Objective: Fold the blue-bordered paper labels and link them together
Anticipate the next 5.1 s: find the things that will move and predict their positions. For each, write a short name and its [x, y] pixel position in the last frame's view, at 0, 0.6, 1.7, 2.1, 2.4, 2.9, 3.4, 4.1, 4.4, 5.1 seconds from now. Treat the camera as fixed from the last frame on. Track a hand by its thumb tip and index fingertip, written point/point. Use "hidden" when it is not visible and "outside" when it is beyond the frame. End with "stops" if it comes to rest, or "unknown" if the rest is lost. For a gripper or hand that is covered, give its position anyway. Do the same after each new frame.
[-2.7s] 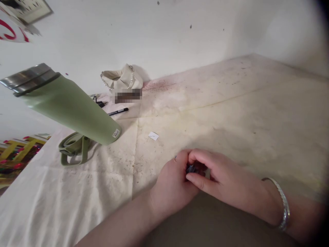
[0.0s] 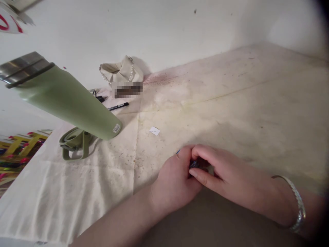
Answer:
left hand: [199, 173]/[203, 159] [199, 173]/[203, 158] [198, 173]/[203, 160] [198, 174]/[204, 159] [198, 175]/[203, 160] [198, 175]/[202, 161] [197, 175]/[202, 162] [196, 171]/[202, 159] [197, 170]/[202, 159] [199, 163]/[205, 155]
right hand: [192, 170]/[190, 165] [194, 169]/[190, 166] [194, 170]/[192, 167] [193, 171]/[191, 166] [194, 170]/[191, 166] [193, 171]/[191, 167] [193, 171]/[192, 167] [194, 169]/[191, 170] [193, 163]/[188, 167] [195, 155]/[196, 163]

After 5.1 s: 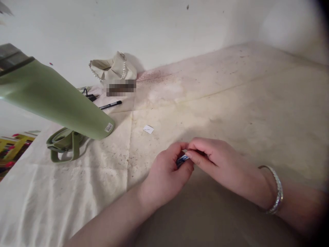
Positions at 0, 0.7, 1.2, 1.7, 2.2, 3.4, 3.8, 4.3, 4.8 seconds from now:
folded blue-bordered label chain: [183, 158] [184, 153] [186, 155] [187, 157] [187, 157] [188, 158] [188, 156] stops

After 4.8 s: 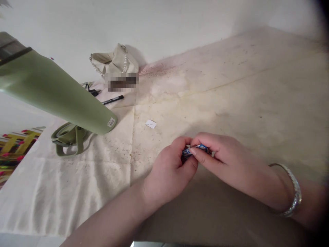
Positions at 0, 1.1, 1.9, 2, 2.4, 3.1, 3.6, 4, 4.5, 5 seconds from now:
folded blue-bordered label chain: [194, 150] [195, 151] [195, 152] [195, 152] [196, 152] [197, 154] stops
left hand: [196, 156]/[199, 148] [195, 159]/[198, 149] [194, 160]/[198, 151] [194, 160]/[198, 151] [194, 160]/[198, 152] [194, 163]/[196, 156] [194, 165]/[195, 158] stops
right hand: [193, 149]/[193, 156] [193, 151]/[192, 158] [193, 152]/[190, 158] [193, 152]/[190, 158] [193, 153]/[191, 159] [193, 156]/[191, 160] [193, 158]/[192, 161] stops

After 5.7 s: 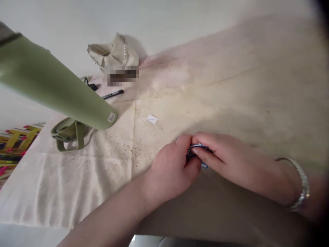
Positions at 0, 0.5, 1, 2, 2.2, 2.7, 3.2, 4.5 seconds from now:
folded blue-bordered label chain: [196, 148] [197, 135] [193, 140] [193, 140] [193, 141] [193, 141] [193, 142] [195, 143]
left hand: [195, 158]/[196, 153] [186, 133]/[184, 126] [196, 151]/[195, 131] [197, 149]/[198, 134] [197, 152]/[198, 133] [197, 150]/[199, 134] [198, 153]/[199, 136] [198, 150]/[199, 137]
right hand: [195, 148]/[192, 155] [196, 131]/[197, 140] [193, 136]/[189, 143] [192, 137]/[191, 145] [193, 138]/[191, 145] [192, 139]/[190, 146] [192, 140]/[188, 146] [194, 145]/[196, 151]

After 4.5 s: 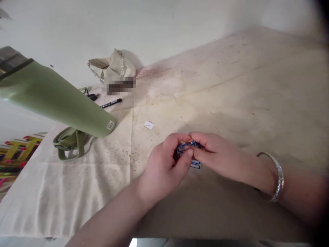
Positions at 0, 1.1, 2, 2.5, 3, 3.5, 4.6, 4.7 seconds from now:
folded blue-bordered label chain: [187, 146] [188, 150] [189, 151] [190, 153] [194, 154] [197, 156] [197, 152] [197, 152]
left hand: [189, 153]/[190, 141] [190, 156]/[190, 143] [191, 158]/[191, 146] [191, 160]/[191, 148] [193, 165]/[191, 150] [193, 171]/[195, 156] [187, 164]/[191, 149] [186, 164]/[191, 149]
right hand: [186, 148]/[189, 154] [190, 152]/[192, 156] [191, 154]/[191, 158] [193, 156]/[189, 159] [190, 159]/[187, 160] [189, 161]/[187, 160] [187, 156]/[185, 157] [187, 156]/[186, 156]

